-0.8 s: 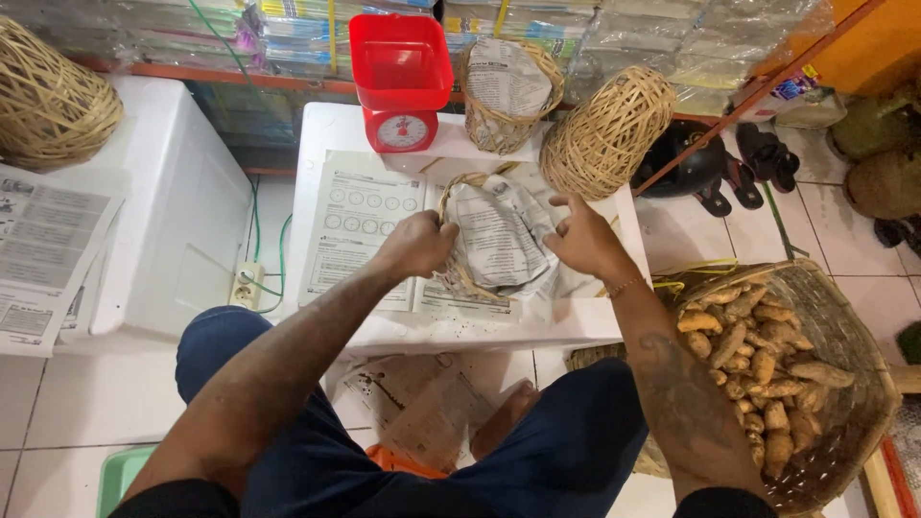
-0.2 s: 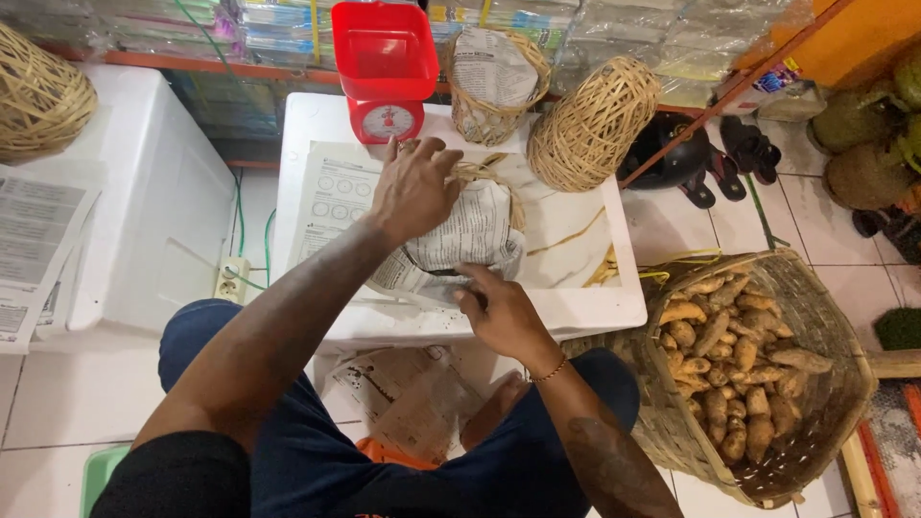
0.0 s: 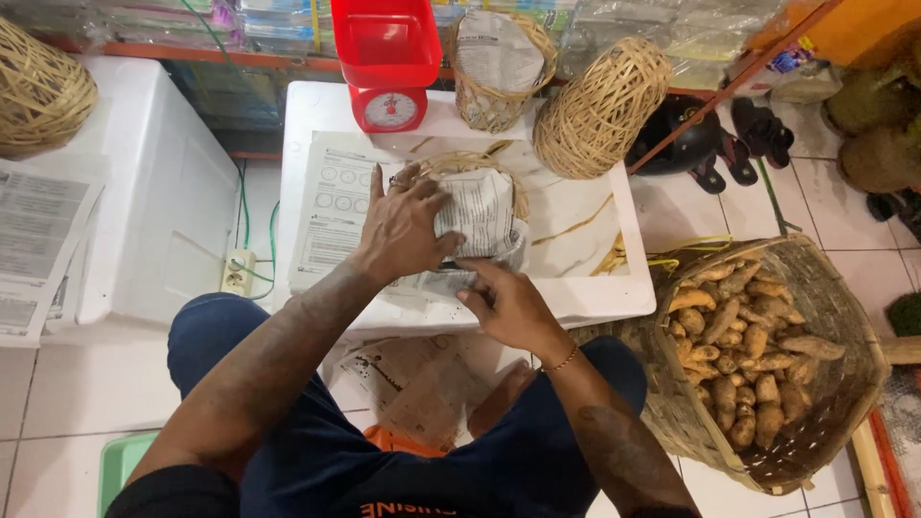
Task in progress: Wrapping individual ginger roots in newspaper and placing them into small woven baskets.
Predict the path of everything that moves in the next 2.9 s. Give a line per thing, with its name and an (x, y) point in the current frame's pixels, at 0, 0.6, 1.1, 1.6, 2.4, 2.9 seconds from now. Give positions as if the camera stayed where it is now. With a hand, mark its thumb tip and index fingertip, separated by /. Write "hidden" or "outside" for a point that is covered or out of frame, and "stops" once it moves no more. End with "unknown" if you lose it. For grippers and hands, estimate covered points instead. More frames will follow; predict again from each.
newspaper sheet: (469, 235) (459, 244) (458, 234) (461, 243) (473, 225) (436, 227)
left hand: (459, 233)/(453, 195) (423, 257)/(378, 204) (361, 242)/(375, 217) (361, 252)/(393, 253) (399, 222)/(403, 210) (384, 207)/(392, 207)
right hand: (467, 296)/(457, 262) (527, 272)/(535, 237) (551, 264)/(542, 232) (537, 264)/(536, 252) (563, 204)/(552, 224) (450, 229)/(462, 166)

